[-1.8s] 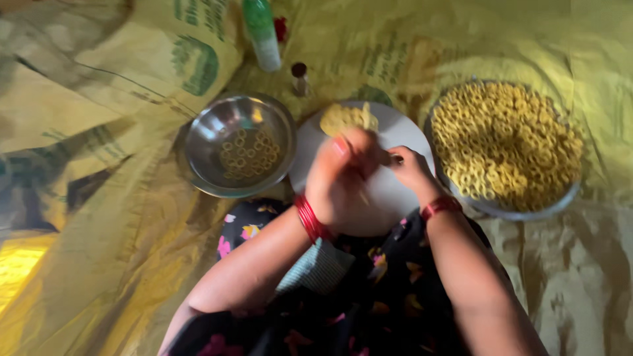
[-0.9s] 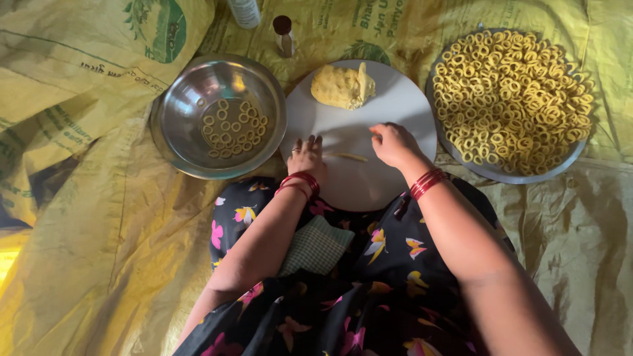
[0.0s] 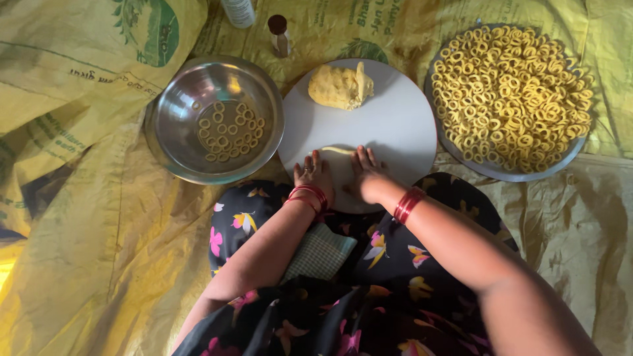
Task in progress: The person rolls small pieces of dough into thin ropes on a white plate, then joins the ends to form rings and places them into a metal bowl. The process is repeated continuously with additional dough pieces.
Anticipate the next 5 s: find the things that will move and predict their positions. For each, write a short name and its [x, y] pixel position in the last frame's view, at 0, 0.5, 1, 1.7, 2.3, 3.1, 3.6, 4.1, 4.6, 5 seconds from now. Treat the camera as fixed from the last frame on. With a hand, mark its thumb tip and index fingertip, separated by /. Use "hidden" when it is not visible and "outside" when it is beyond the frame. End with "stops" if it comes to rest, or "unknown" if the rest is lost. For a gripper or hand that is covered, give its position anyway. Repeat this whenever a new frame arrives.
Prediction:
thin yellow dough rope: [338, 150] [333, 137] [335, 148] [337, 145] [339, 151] [340, 152] [343, 151] [343, 145] [345, 147] [345, 151]
left hand: [329, 190]/[323, 160] [321, 169]/[314, 160] [312, 156]/[309, 147] stops
right hand: [341, 185]/[356, 150] [334, 159]/[348, 126] [331, 178]/[345, 146] [329, 171]/[341, 140] [337, 182]/[360, 151] [336, 184]/[354, 153] [340, 184]/[356, 153] [337, 175]/[350, 140] [341, 173]/[361, 143] [342, 182]/[361, 150]

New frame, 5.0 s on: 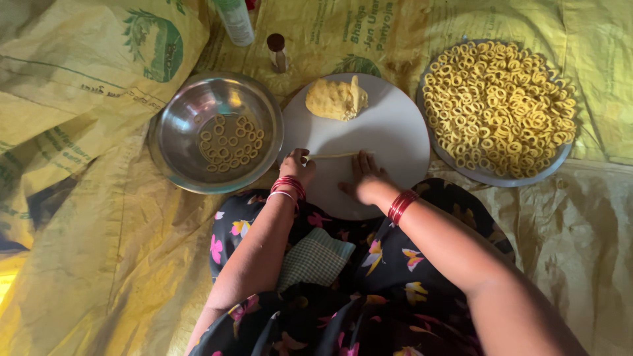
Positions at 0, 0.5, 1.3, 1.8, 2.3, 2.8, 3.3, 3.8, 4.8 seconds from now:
left hand: [311, 161]/[305, 151] [310, 161]/[306, 152] [310, 160]/[305, 150] [310, 159]/[306, 150] [311, 159]/[306, 149] [306, 149]/[306, 141] [263, 141]/[261, 130] [272, 141]/[270, 129] [293, 139]/[291, 131]
right hand: [339, 185]/[357, 155] [343, 160]/[364, 131] [339, 163]/[357, 132] [331, 182]/[347, 151] [334, 190]/[349, 156] [326, 171]/[336, 139] [322, 175]/[333, 144] [323, 194]/[334, 161] [312, 186]/[317, 152]

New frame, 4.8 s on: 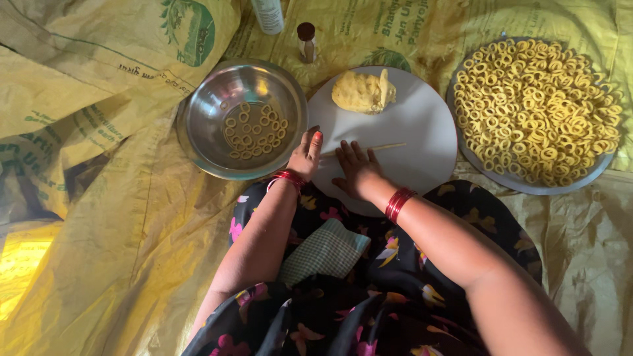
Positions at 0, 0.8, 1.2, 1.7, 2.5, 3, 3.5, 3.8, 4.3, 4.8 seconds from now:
left hand: [318, 134]/[316, 126] [327, 137]/[323, 124] [320, 134]/[317, 123] [324, 159]/[323, 148] [321, 150]/[323, 147] [319, 145]/[319, 143] [326, 141]/[323, 143] [322, 131]/[316, 145] [318, 132]/[310, 137] [302, 136]/[299, 119]
right hand: [334, 182]/[340, 148] [330, 181]/[336, 147] [330, 185]/[340, 151] [344, 161]/[345, 136] [362, 138]/[361, 131] [368, 135]/[367, 128] [390, 144]/[394, 133] [350, 195]/[363, 161] [347, 174]/[361, 140] [342, 164]/[357, 133]

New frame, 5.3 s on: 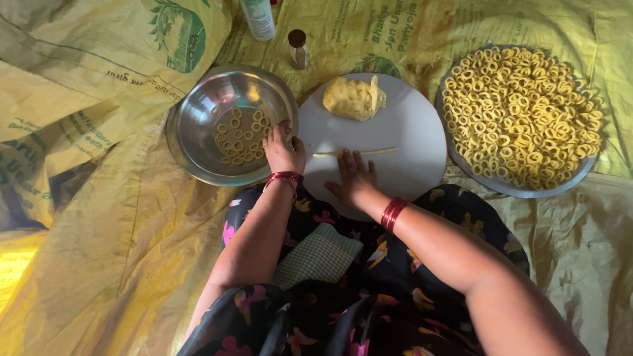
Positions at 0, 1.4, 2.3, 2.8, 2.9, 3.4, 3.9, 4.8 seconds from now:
thin yellow dough rope: [356, 152] [358, 158] [357, 165] [359, 148] [361, 150] [359, 150] [380, 153] [390, 140]
right hand: [327, 184]/[342, 154] [338, 189]/[360, 160] [325, 202]/[341, 172] [328, 181]/[345, 147] [328, 188]/[343, 152] [397, 155]/[392, 151] [409, 145]/[410, 139] [354, 164]/[369, 133]

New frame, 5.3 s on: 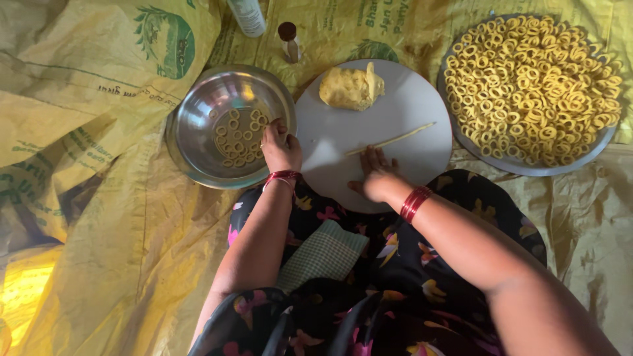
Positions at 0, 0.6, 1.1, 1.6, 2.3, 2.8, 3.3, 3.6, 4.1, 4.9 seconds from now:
right hand: [350, 182]/[365, 149] [343, 186]/[358, 153] [334, 171]/[345, 137] [328, 169]/[337, 135] [347, 184]/[366, 152] [344, 175]/[360, 139] [343, 204]/[357, 170] [337, 188]/[349, 154] [335, 200]/[347, 165] [330, 198]/[342, 166]

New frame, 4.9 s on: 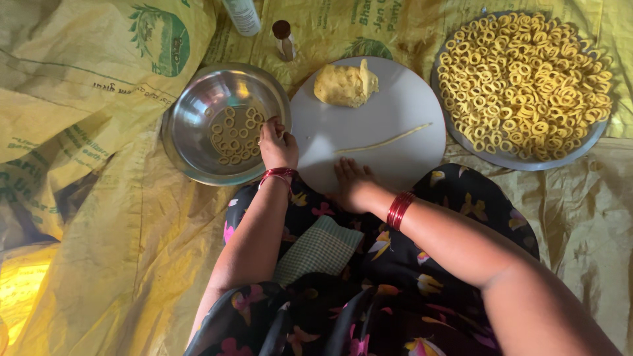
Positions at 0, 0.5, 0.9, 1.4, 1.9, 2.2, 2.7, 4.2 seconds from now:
thin yellow dough rope: [384, 143] [381, 135] [370, 148] [381, 141] [379, 139] [381, 139] [395, 134] [402, 135]
left hand: [285, 136]/[277, 119] [284, 136]/[278, 119] [289, 134]/[285, 125] [352, 157]/[353, 140] [349, 148]/[347, 144] [356, 149]/[353, 151] [337, 133]/[342, 134] [328, 134]/[339, 137]
right hand: [326, 195]/[337, 162] [325, 173]/[331, 140] [373, 147]/[372, 138] [384, 124]/[381, 114] [364, 149]/[358, 138] [362, 143]/[357, 138] [360, 141]/[360, 137] [355, 141]/[345, 109]

